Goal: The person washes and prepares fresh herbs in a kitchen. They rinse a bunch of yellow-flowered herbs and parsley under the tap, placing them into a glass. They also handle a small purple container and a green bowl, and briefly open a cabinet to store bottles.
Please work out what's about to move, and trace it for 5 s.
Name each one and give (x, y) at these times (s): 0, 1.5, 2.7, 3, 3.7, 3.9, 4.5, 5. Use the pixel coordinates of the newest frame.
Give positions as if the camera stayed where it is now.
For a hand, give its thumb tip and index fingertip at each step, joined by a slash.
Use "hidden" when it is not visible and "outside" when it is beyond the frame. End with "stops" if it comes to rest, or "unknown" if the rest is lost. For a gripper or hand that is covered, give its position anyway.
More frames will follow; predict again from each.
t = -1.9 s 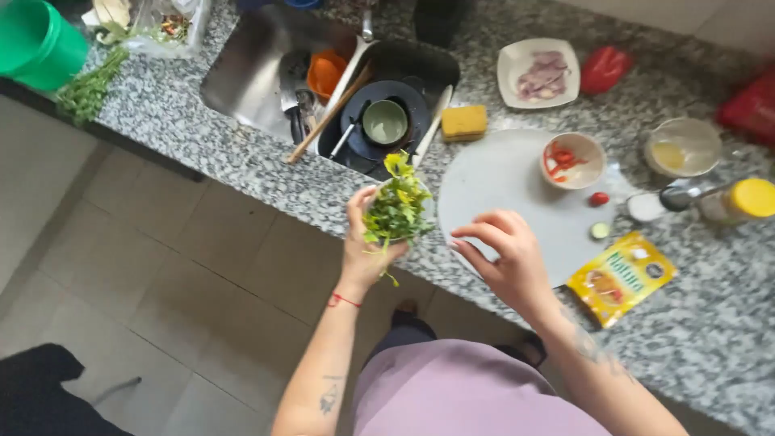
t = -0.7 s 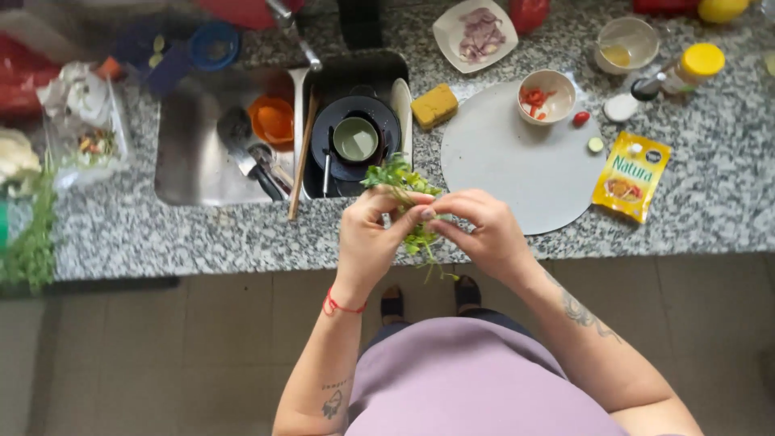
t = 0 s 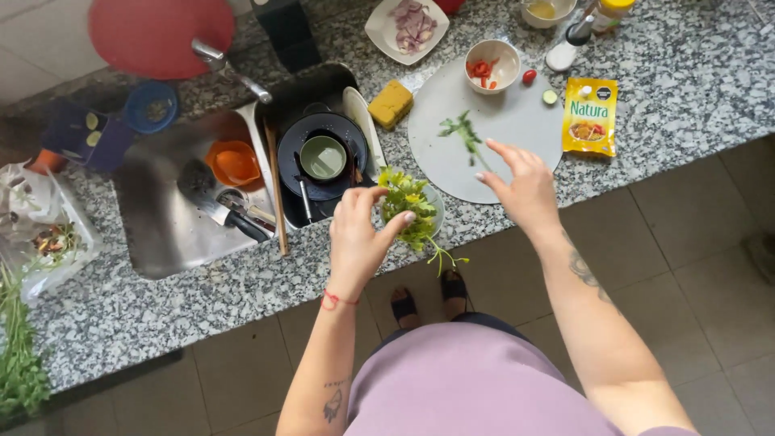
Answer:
yellow-green herb bunch: (409, 208) (393, 207) (397, 201) (395, 203) (395, 210) stops
long-stemmed parsley sprig: (463, 133) (426, 175) stops
left hand: (413, 215)/(385, 193) (384, 201)/(378, 195) (400, 190)/(394, 195) (396, 188)/(388, 188) (389, 191)/(380, 177) (397, 194)/(388, 181) (377, 201)/(374, 191) (371, 205)/(375, 197)
right hand: (481, 174)/(487, 143) (430, 203)/(433, 204) (422, 210)/(426, 205) (415, 208)/(419, 200) (435, 177)/(427, 167) (452, 159)/(446, 152) (485, 133)/(486, 123) (431, 199)/(427, 193)

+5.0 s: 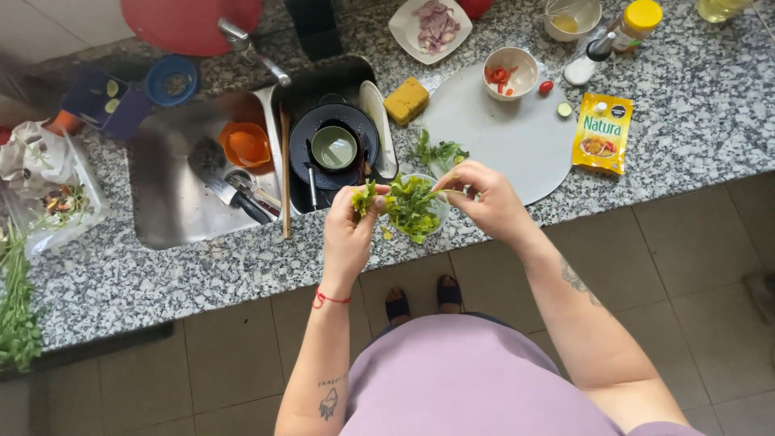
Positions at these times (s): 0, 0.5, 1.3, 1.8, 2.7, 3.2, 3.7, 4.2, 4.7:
yellow-green herb bunch: (404, 205) (409, 202) (434, 188) (427, 177) (409, 164) (379, 152) (379, 155) (393, 150) (369, 151)
left hand: (379, 194)/(384, 187) (401, 211)/(394, 183) (420, 234)/(404, 186) (413, 202)/(409, 196) (412, 196)/(413, 189) (384, 196)/(388, 188) (395, 194)/(394, 182) (401, 188)/(400, 172) (385, 193)/(390, 185)
right hand: (439, 196)/(436, 189) (406, 231)/(404, 197) (433, 187)/(436, 170) (434, 174)/(439, 159) (429, 188)/(429, 187) (415, 202)/(408, 164) (415, 176)/(413, 171) (426, 175)/(423, 140) (501, 169)/(495, 157)

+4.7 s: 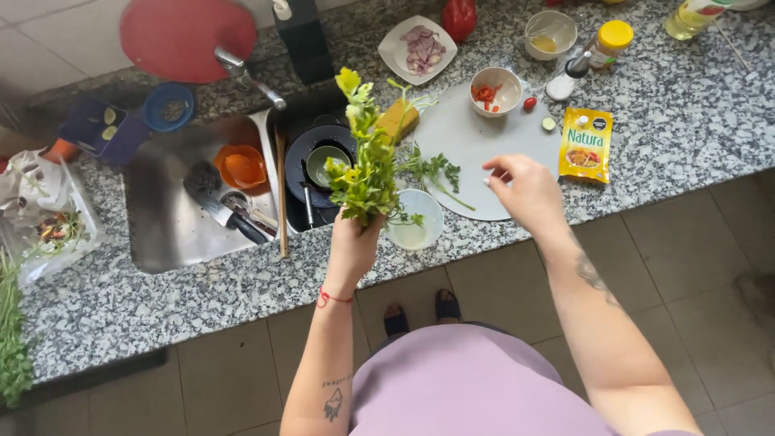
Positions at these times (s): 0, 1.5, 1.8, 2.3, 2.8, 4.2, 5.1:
clear plastic cup: (413, 219) (419, 202) (404, 208) (314, 197) (182, 204) (182, 166) (246, 101)
yellow-green herb bunch: (364, 167) (289, 157) (303, 150) (126, 183) (103, 204) (48, 213) (48, 213)
left hand: (382, 207)/(386, 199) (349, 176)/(360, 177) (346, 181)/(353, 181) (172, 174)/(188, 183) (125, 211)/(138, 218) (188, 221)/(185, 177) (238, 76)/(223, 38)
right hand: (492, 180)/(486, 169) (418, 258)/(415, 183) (402, 256)/(412, 192) (346, 237)/(355, 179) (264, 230)/(248, 188) (234, 221)/(274, 173) (277, 161)/(309, 126)

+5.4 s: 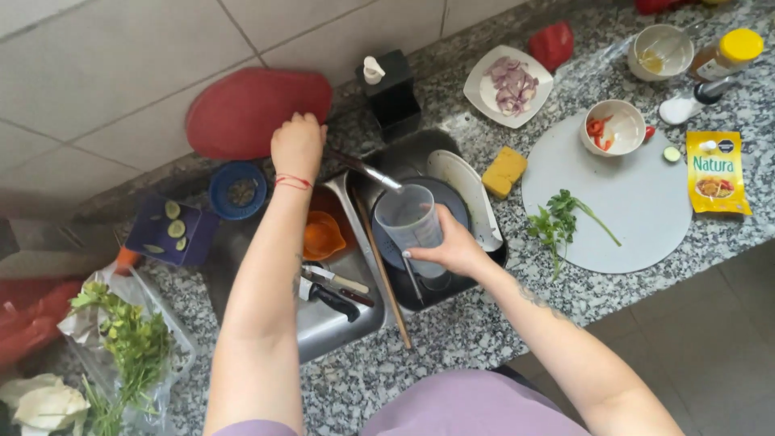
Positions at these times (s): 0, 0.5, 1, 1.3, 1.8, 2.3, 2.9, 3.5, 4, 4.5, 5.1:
clear plastic cup: (411, 225) (410, 218) (423, 221) (406, 221) (435, 258) (449, 253) (303, 340) outside outside stops
green parsley bunch: (103, 414) (103, 414) (103, 414) (103, 414) (103, 414) (103, 414) (103, 414) outside outside outside outside
left hand: (326, 133)/(308, 129) (429, 227)/(420, 225) (388, 226)/(388, 219) (334, 174)/(340, 166) (312, 170)/(323, 135) (334, 331)/(311, 299) outside outside outside outside outside
right hand: (404, 257)/(421, 207) (408, 247)/(414, 199) (417, 241)/(419, 196) (403, 249)/(408, 197) (421, 252)/(445, 222) (456, 234)/(433, 266) (299, 380)/(307, 315) outside outside outside outside

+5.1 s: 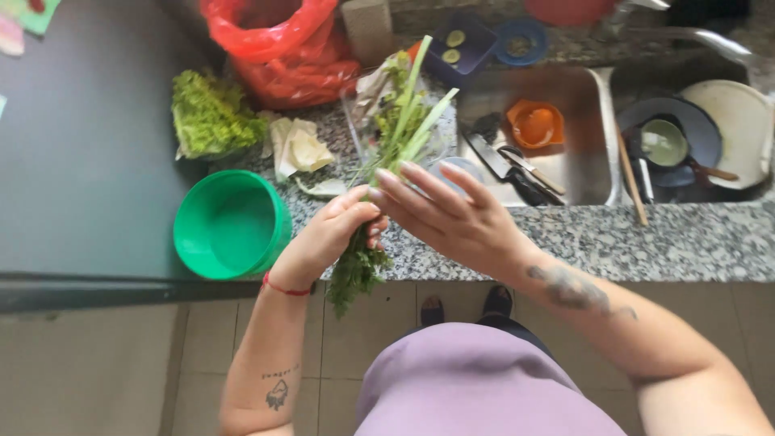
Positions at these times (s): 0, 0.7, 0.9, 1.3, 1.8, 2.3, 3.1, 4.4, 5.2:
green parsley bunch: (366, 230) (721, 85) (746, 71) (760, 45) (733, 39) (693, 52) (569, 97) outside (639, 46)
small knife with pale handle: (532, 171) (532, 171) hidden hidden hidden hidden hidden (513, 190) (546, 121)
left hand: (376, 207)/(388, 213) (668, 86)/(649, 72) (675, 146)/(640, 120) (672, 131)/(653, 129) (643, 145)/(651, 153) (613, 152)/(616, 164) (609, 145)/(644, 96) (559, 35)/(570, 54) (608, 74)/(599, 97)
right hand: (415, 206)/(375, 195) (685, 78)/(665, 88) (693, 81)/(671, 90) (692, 84)/(664, 96) (676, 87)/(653, 101) (652, 90)/(630, 109) (594, 135)/(597, 154) (551, 171)/(550, 170) (611, 85)/(595, 109)

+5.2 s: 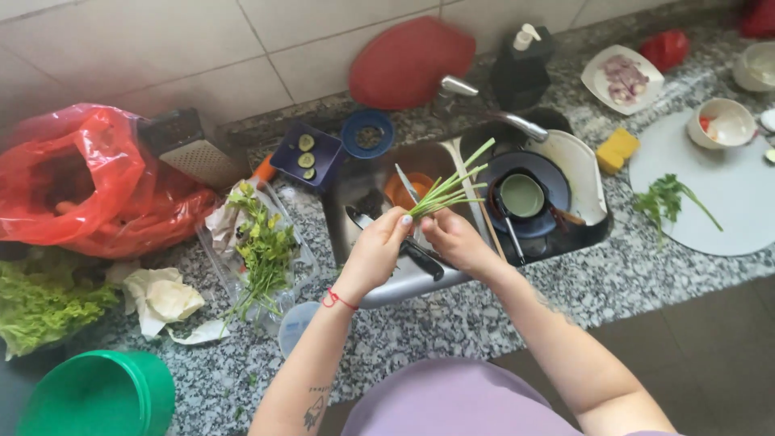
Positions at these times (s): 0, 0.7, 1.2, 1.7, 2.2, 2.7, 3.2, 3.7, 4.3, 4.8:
clear plastic cup: (299, 329) (299, 329) (299, 329) (299, 329) (299, 329) (299, 329) (365, 297) (534, 195) (540, 144) (537, 146)
green parsley bunch: (406, 220) (343, 244) (407, 249) (412, 228) (259, 292) (272, 321) (328, 294) (521, 178) (533, 127) (534, 126)
small knife with pale handle: (415, 199) (430, 199) (424, 212) (418, 224) (412, 236) (412, 236) (412, 236) (412, 236) (412, 236) hidden
chrome faucet handle: (459, 86) (459, 86) (459, 86) (459, 86) (459, 86) (459, 86) (459, 86) (459, 86) (457, 82) (490, 71)
left hand: (410, 216)/(413, 231) (405, 226)/(396, 228) (421, 254)/(422, 247) (340, 312)/(366, 296) (292, 321)/(227, 288) (292, 327)/(259, 314) (312, 299)/(305, 282) (467, 150)/(455, 135) (456, 91)/(442, 70) (505, 183)/(494, 161)
right hand: (423, 214)/(421, 231) (442, 223)/(444, 262) (434, 248)/(375, 297) (390, 241)/(386, 243) (314, 333)/(285, 320) (308, 386)/(294, 304) (354, 341)/(360, 265) (535, 222)/(551, 161) (555, 162)/(560, 106) (547, 165)/(562, 115)

